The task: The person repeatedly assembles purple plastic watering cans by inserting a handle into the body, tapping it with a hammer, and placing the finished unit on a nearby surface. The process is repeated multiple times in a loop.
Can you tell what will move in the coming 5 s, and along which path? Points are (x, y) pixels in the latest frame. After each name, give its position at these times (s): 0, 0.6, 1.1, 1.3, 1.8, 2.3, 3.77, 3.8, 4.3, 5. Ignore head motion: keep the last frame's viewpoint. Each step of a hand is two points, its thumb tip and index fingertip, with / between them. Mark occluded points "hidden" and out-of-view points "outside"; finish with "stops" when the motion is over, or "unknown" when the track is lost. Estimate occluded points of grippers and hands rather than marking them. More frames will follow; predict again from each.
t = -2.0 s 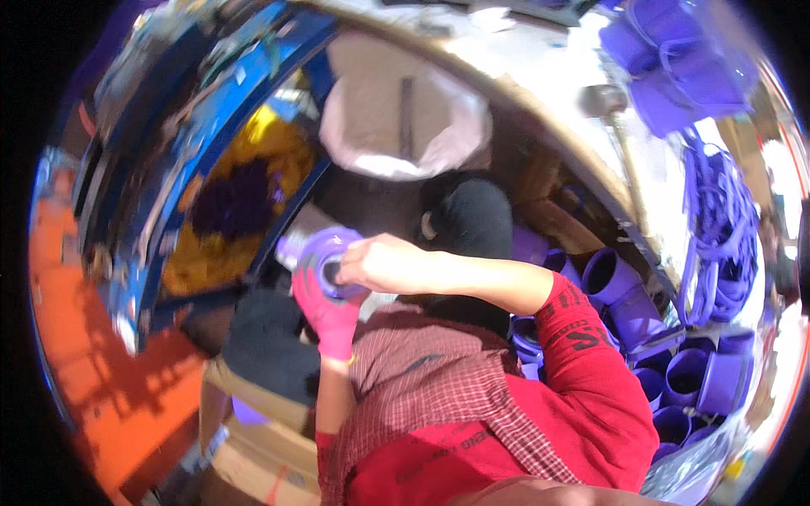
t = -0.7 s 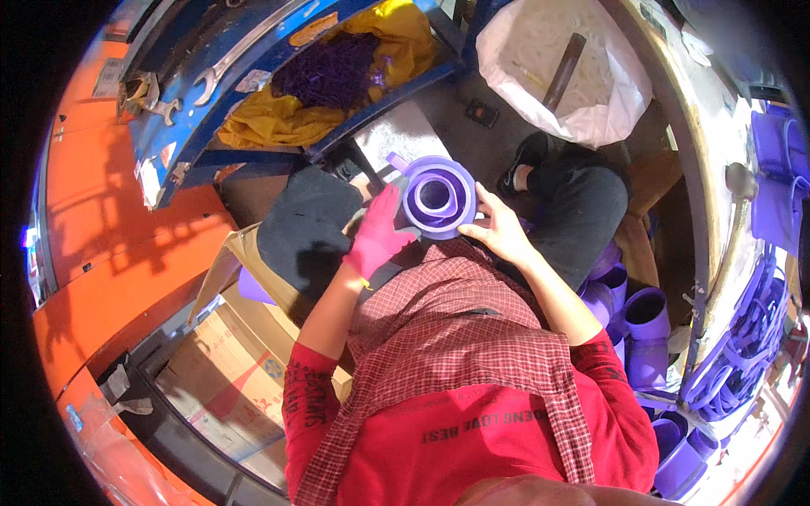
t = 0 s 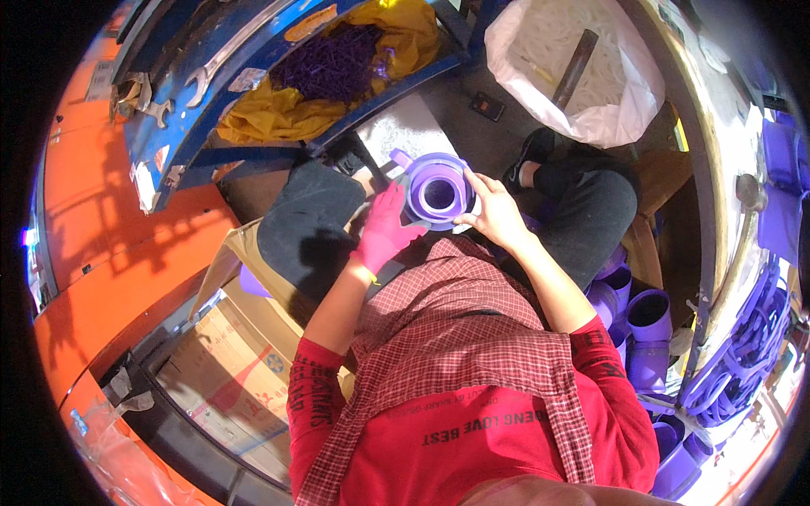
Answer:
purple flask upper body with side grip: (438, 194) (440, 198) (440, 198) (440, 198) (440, 198) (440, 198) (440, 198) (440, 198) (440, 192) (459, 205)
translucent purple shoulder ring: (439, 191) (439, 187) (439, 187) (439, 187) (439, 187) (439, 187) (439, 187) (439, 187) (358, 198) (373, 219)
white cylindrical block: hidden (288, 248) (281, 207) (270, 201) (432, 191) (436, 214) hidden hidden hidden hidden
wooden-handled mallet: (751, 194) (751, 194) (748, 189) (742, 165) (633, 199) (472, 195) (745, 188) stops
purple flask lower body: hidden hidden hidden hidden hidden hidden (593, 275) (588, 275) (628, 208) (648, 213)
left hand: (420, 228)/(396, 186) (357, 200)/(315, 169) (287, 209)/(253, 193) (277, 233)/(224, 196) (426, 220)/(408, 145) (443, 236)/(432, 160) (337, 201)/(322, 164) (378, 207)/(377, 159) (353, 224)/(350, 195) (347, 212)/(382, 203)
right hand: (457, 222)/(468, 168) (485, 195)/(498, 143) (742, 201)/(764, 200) (727, 172)/(729, 164) (570, 248)/(562, 240) (458, 230)/(470, 205) (640, 285)/(641, 269) (634, 279)/(639, 263) (668, 268)/(673, 274) (676, 311)/(684, 300)

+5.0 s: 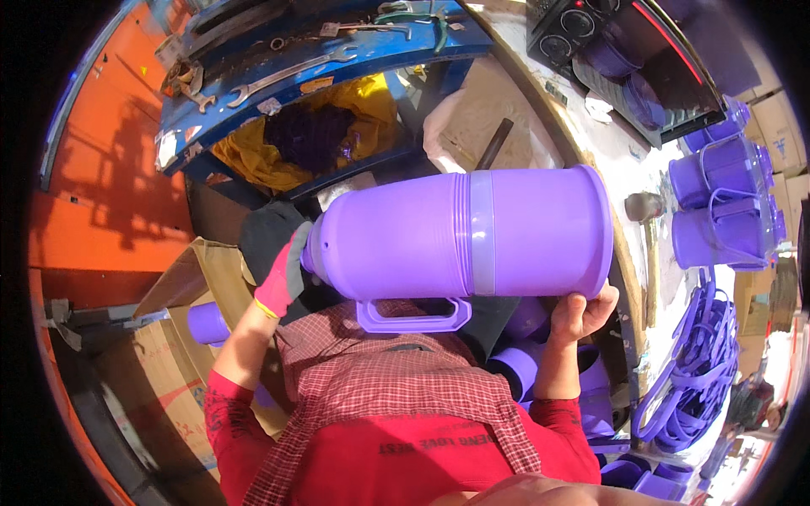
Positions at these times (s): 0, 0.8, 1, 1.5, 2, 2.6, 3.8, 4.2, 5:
purple flask upper body with side grip: (386, 240) (380, 221) (375, 238) (369, 222) (363, 249) (401, 223) (401, 318) (397, 323) (392, 320)
translucent purple shoulder ring: (319, 248) (314, 219) (314, 238) (288, 222) (314, 253) (318, 212) (397, 331) (393, 334) (388, 332)
purple flask lower body: (538, 233) (530, 221) (521, 232) (530, 219) (491, 199) (493, 243) (431, 266) (437, 264) (415, 255)
purple arched carry handle: hidden hidden hidden hidden hidden hidden (425, 213) (443, 185) (408, 195)
left hand: (301, 231)/(328, 234) (297, 199)/(319, 186) (319, 215)/(328, 198) (267, 211)/(284, 190) (291, 346)/(268, 307) (267, 199)/(289, 147) (299, 196)/(372, 236) (351, 246)/(356, 231) (318, 296)/(334, 253)
right hand: (576, 297)/(586, 294) (563, 276)/(570, 281) (556, 296)/(562, 302) (581, 282)/(578, 280) (534, 200)/(526, 210) (513, 237)/(493, 240) (462, 263)/(470, 273) (461, 258)/(439, 249) (436, 270)/(423, 259)

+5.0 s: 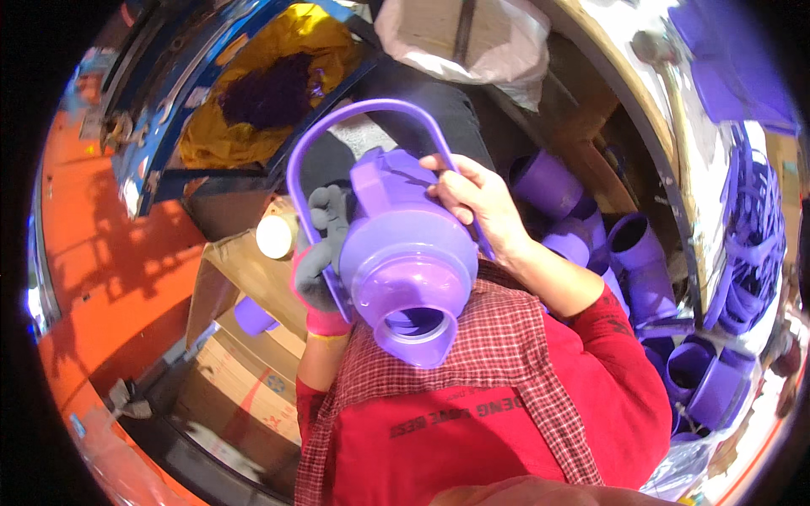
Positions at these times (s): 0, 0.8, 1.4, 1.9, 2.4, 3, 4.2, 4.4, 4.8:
purple flask upper body with side grip: (405, 247) (441, 226) (424, 221) hidden hidden hidden hidden hidden hidden
translucent purple shoulder ring: (408, 259) (430, 243) (419, 258) hidden hidden hidden hidden hidden hidden
purple flask lower body: (402, 167) (435, 153) (394, 165) outside (703, 47) (685, 35) stops
purple arched carry handle: (373, 105) (347, 117) (384, 156) hidden hidden hidden hidden hidden hidden
purple flask upper body with side grip: (256, 315) (256, 315) (256, 315) (256, 315) (255, 317) (162, 297) (137, 356) (179, 320) (220, 335)
left hand: (320, 251)/(321, 199) (360, 215)/(361, 187) (345, 219)/(291, 196) (269, 269)/(265, 267) (263, 244)/(252, 242) (225, 345)/(191, 322) (297, 236)/(246, 190) (301, 252)/(254, 210) (312, 302)/(249, 272)
right hand: (435, 174)/(419, 166) (466, 136)/(443, 131) (404, 163)/(371, 104) unknown

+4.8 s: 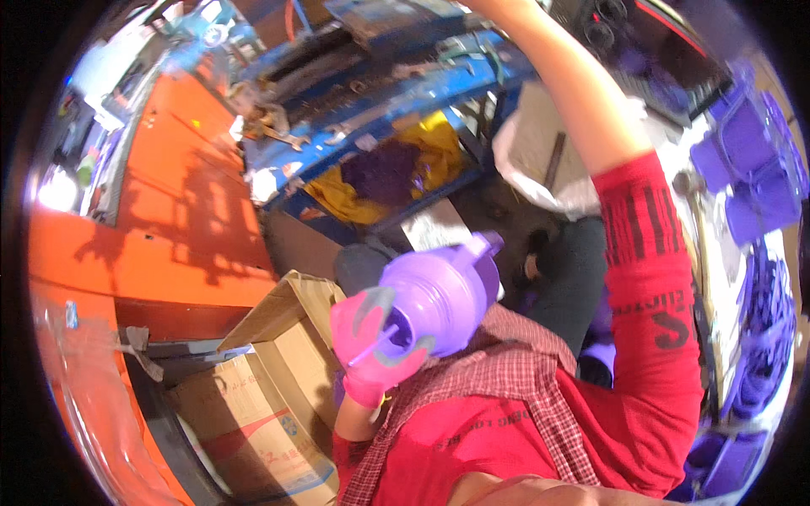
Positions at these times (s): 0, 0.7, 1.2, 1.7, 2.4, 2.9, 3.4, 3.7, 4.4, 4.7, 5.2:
purple flask upper body with side grip: (437, 297) (458, 259) (457, 245) (458, 247) (435, 187) (462, 257) (465, 247) (464, 232) (460, 235) (459, 232) (452, 267)
dark metal pipe: (554, 161) (554, 161) (567, 148) (472, 220) (552, 164) (551, 158) stops
small white gasket ring: hidden hidden hidden hidden hidden hidden (550, 209) (481, 240) (483, 243) hidden hidden
left hand: (422, 339)/(388, 292) (468, 268)/(440, 243) (464, 264)/(436, 238) (480, 260)/(447, 232) (470, 231)/(472, 208) (472, 275)/(452, 235) (475, 268)/(448, 226) (489, 257)/(462, 218) (482, 253)/(468, 227) (489, 266)/(468, 230) (461, 284)/(427, 253)
right hand: outside (578, 155)/(584, 149) (558, 139)/(568, 135) (465, 205)/(476, 208) (547, 176)/(560, 166) (535, 164)/(535, 157) (550, 194)/(546, 187) (498, 256)/(477, 240) (484, 263)/(476, 245) (486, 272)/(480, 265) (650, 79)/(658, 74)

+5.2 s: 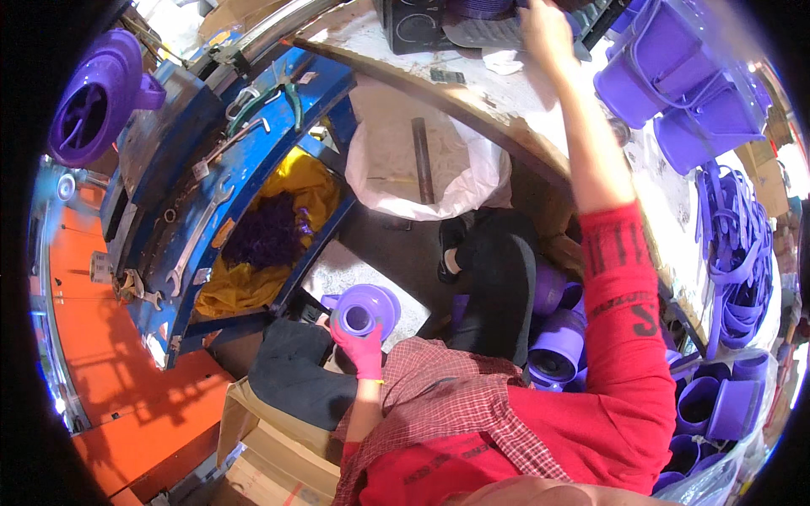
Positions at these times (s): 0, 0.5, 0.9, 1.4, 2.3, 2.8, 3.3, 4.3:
white cylindrical block: hidden hidden hidden hidden hidden (280, 346) (361, 312) (304, 327)
wooden-handled mallet: (618, 132) (618, 132) (618, 132) (618, 132) (618, 132) (552, 138) (421, 302) (630, 179)
translucent purple shoulder ring: hidden (535, 37) (377, 314) (377, 313) (373, 307) stops
left hand: (380, 326)/(333, 312) (362, 369)/(316, 341) (376, 349)/(337, 311) (389, 348)/(345, 322) (288, 360)/(274, 358) (296, 375)/(237, 337) (372, 342)/(332, 291) (311, 353)/(259, 312)
right hand: (519, 15)/(528, 5) (551, 74)/(557, 54) (397, 323)/(394, 288) (401, 332)/(383, 286) (459, 282)/(459, 242) (555, 170)/(549, 173) (387, 340)/(367, 311) (653, 183)/(662, 168)

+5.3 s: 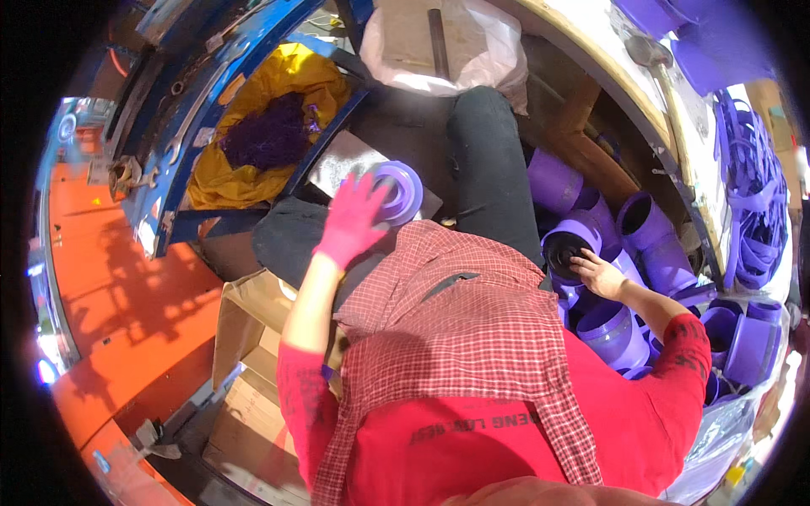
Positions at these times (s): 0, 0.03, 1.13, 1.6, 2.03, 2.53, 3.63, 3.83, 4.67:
translucent purple shoulder ring: hidden hidden (312, 228) (305, 223) (305, 228) (279, 234) (235, 226) (227, 224) hidden
purple flask upper body with side grip: (392, 194) (393, 193) (375, 180) (374, 177) (373, 181) (349, 175) (348, 241) (285, 154) (367, 222)
translucent purple shoulder ring: (394, 194) (394, 192) (321, 223) (313, 216) (312, 222) (287, 230) (247, 219) (239, 217) (350, 248)
purple flask lower body: (571, 249) (571, 248) (517, 91) (515, 93) (504, 104) (486, 78) (476, 181) (428, 38) (444, 113)
left hand: (366, 226)/(368, 184) (386, 226)/(401, 182) (295, 231)/(310, 211) (284, 232)/(287, 207) (279, 236)/(276, 211) (258, 269)/(241, 231) (300, 200)/(319, 189) (210, 227)/(220, 200) (368, 345)/(346, 346)
right hand: (582, 279)/(577, 271) (582, 276)/(579, 268) (601, 143)/(607, 130) (587, 134)/(591, 131) (569, 113)/(570, 119) (552, 88)/(549, 97) (567, 237)/(582, 232) (523, 90)/(518, 66) (466, 88)/(452, 94)

